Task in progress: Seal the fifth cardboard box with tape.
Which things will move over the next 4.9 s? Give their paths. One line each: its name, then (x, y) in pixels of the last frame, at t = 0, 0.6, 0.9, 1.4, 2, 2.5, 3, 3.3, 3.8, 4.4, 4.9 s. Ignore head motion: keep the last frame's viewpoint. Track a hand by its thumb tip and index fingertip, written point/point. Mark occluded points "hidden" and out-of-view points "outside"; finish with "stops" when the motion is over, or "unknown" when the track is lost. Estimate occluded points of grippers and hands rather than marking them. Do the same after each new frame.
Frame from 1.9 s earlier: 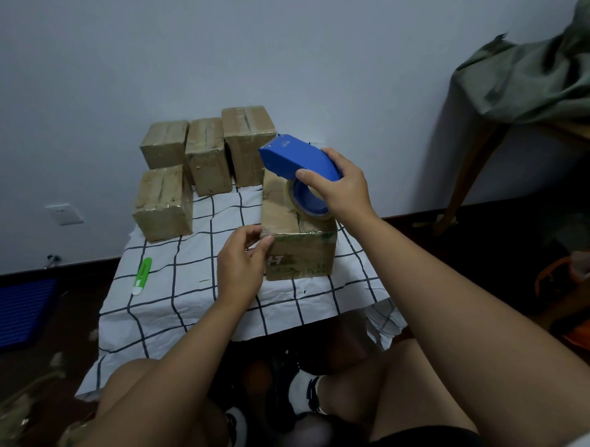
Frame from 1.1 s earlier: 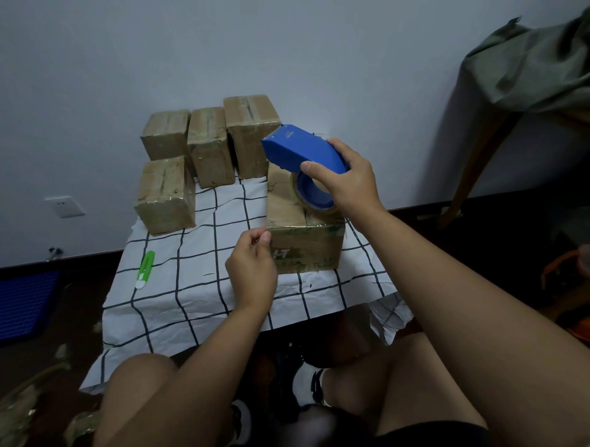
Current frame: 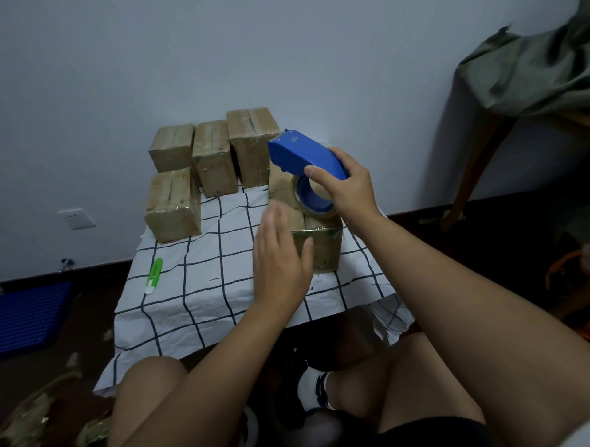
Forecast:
blue tape dispenser with tape roll: (309, 166) (345, 158) (344, 164) (345, 162) (341, 163) (342, 162) (348, 165) (352, 166) (346, 166) (369, 152) (388, 139)
long cardboard box with green print: (305, 223) (307, 206) (308, 205) (310, 205) (308, 206) (309, 206) (308, 206) (309, 207) (304, 208) (306, 206) (304, 214)
left hand: (310, 237)/(293, 215) (327, 228)/(307, 235) (326, 236)/(307, 236) (333, 232)/(339, 222) (345, 229)/(345, 219) (342, 230)/(334, 223) (343, 226)/(331, 231) (344, 226)/(335, 231) (310, 257)/(303, 223) (347, 225)/(303, 196) (273, 225)/(278, 204)
right hand: (310, 165)/(319, 154) (348, 160)/(357, 151) (349, 163)/(358, 155) (348, 162)/(354, 157) (346, 162)/(349, 160) (346, 163)/(350, 160) (355, 164)/(357, 163) (355, 164)/(360, 161) (348, 164)/(355, 159) (373, 151)/(381, 149) (391, 137)/(401, 133)

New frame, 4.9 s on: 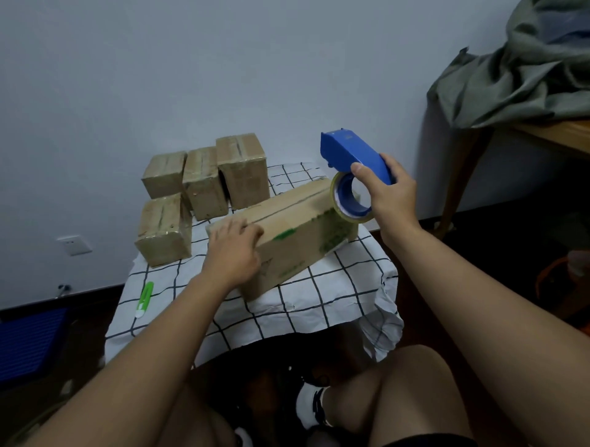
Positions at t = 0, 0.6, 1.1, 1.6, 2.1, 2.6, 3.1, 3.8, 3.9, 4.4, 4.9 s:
blue tape dispenser with tape roll: (354, 165) (317, 165) (335, 150) (351, 157) (338, 161) (279, 189) (274, 218) (301, 247) (299, 253) (288, 255) (302, 250)
long cardboard box with green print: (284, 235) (277, 241) (264, 240) (273, 236) (275, 239) (257, 239) stops
left hand: (255, 247)/(260, 226) (249, 246)/(245, 226) (298, 241)/(286, 205) (268, 247)/(277, 221) (290, 266)/(289, 233) (248, 263)/(252, 243) (220, 205)/(241, 225) (251, 263)/(256, 260) (249, 267)/(256, 264) (234, 257)/(237, 258) (198, 254)/(200, 257)
right hand: (355, 163)/(366, 159) (319, 163)/(337, 153) (339, 151)/(353, 143) (354, 156)/(370, 146) (339, 161)/(354, 150) (282, 192)/(293, 170) (284, 223)/(284, 195) (310, 262)/(312, 214) (308, 275)/(312, 221) (296, 284)/(297, 228) (302, 268)/(300, 222)

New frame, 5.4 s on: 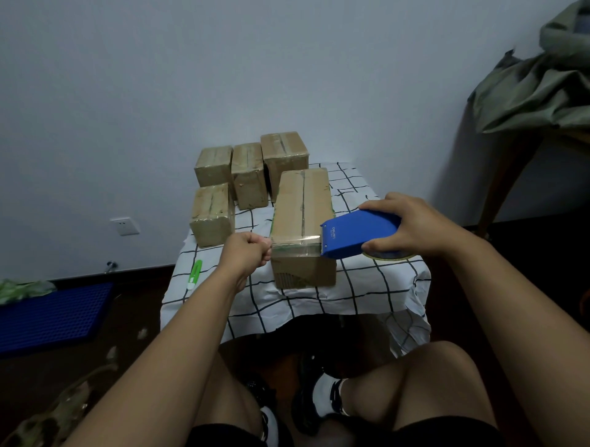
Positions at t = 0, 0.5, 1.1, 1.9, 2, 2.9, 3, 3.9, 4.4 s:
blue tape dispenser with tape roll: (362, 233) (361, 225) (361, 224) (360, 228) (360, 228) (363, 233) (364, 235) (388, 239) (381, 239)
left hand: (266, 244)/(268, 248) (265, 236)/(266, 240) (269, 234)/(266, 243) (272, 239)/(267, 245) (271, 238)/(265, 244) (313, 261)/(309, 241) (320, 263)/(311, 241) (324, 267)/(322, 240) (324, 270)/(326, 237)
right hand: (362, 242)/(357, 207) (363, 233)/(357, 196) (363, 232)/(356, 194) (360, 237)/(353, 201) (360, 237)/(352, 201) (365, 241)/(358, 207) (366, 243)/(361, 208) (390, 244)/(382, 214) (378, 245)/(372, 220)

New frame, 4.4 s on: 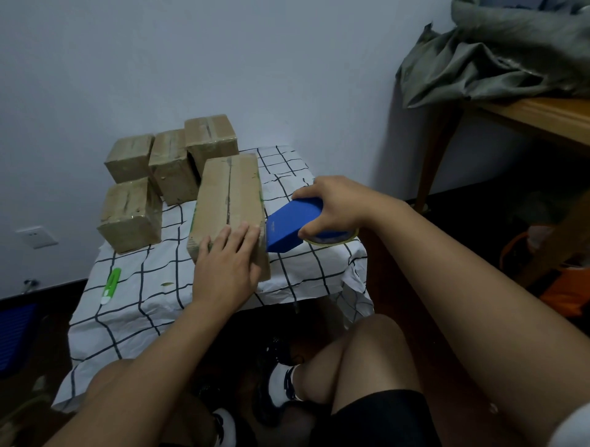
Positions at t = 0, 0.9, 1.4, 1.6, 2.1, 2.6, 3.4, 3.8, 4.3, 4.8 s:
blue tape dispenser with tape roll: (301, 224) (313, 243) (300, 201) (299, 188) (250, 173) (281, 168) (279, 169) stops
left hand: (251, 263)/(250, 228) (250, 262)/(253, 228) (256, 245)/(249, 230) (257, 247)/(249, 233) (241, 237)/(248, 232) (265, 260)/(266, 228) (256, 231)/(249, 232) (257, 238)/(246, 235) (261, 238)/(258, 231) (265, 237)/(255, 231)
right hand: (297, 231)/(292, 205) (313, 248)/(311, 216) (294, 213)/(310, 179) (293, 200)/(314, 166) (247, 176)/(269, 157) (279, 167)/(298, 156) (278, 168)/(292, 159) stops

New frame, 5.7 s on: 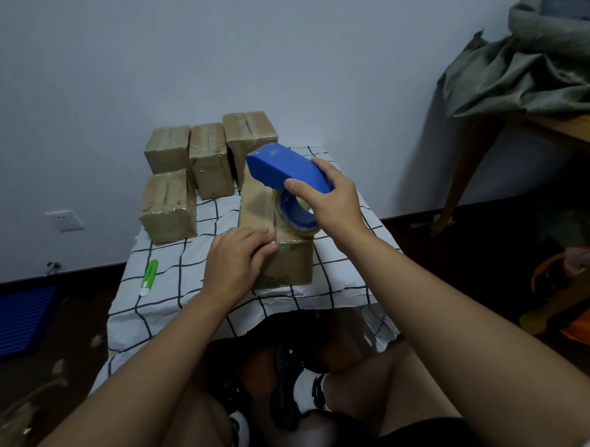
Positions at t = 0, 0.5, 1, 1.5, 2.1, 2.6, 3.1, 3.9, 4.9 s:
blue tape dispenser with tape roll: (289, 179) (279, 184) (283, 183) (285, 183) (283, 184) (283, 183) (259, 186) stops
left hand: (274, 241)/(272, 238) (286, 248)/(269, 244) (281, 245)/(273, 241) (264, 247)/(257, 242) (261, 250)/(258, 241) (247, 248)/(246, 242) (240, 249)/(240, 234) (238, 259)/(235, 248) (242, 262)/(236, 241)
right hand: (287, 181)/(307, 161) (278, 186)/(300, 163) (282, 189)/(303, 166) (283, 189)/(303, 169) (282, 187)/(298, 169) (279, 182)/(294, 166) (262, 191)/(274, 172) stops

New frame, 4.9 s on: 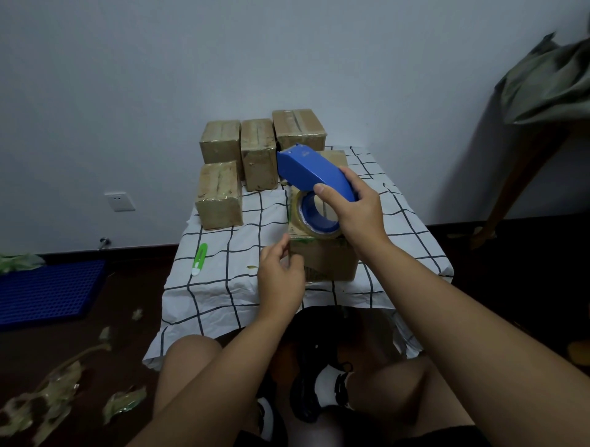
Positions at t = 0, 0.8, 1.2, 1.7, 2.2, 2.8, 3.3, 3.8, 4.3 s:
blue tape dispenser with tape roll: (316, 182) (366, 165) (367, 169) (366, 169) (396, 162) (409, 167) (403, 172) (389, 166) (377, 169)
long cardboard box with green print: (323, 222) (328, 214) stops
left hand: (294, 252)/(288, 232) (337, 236)/(325, 233) (344, 237)/(330, 234) (362, 237)/(335, 238) (365, 234)/(345, 236) (344, 241)/(343, 232) (359, 238)/(349, 232) (330, 242)/(329, 225) (319, 237)/(313, 227)
right hand: (318, 185)/(331, 169) (373, 164)/(382, 158) (375, 166)/(382, 162) (372, 168)/(379, 164) (401, 162)/(407, 162) (418, 166)/(425, 162) (411, 170)/(420, 165) (395, 165)/(408, 158) (388, 166)/(400, 157)

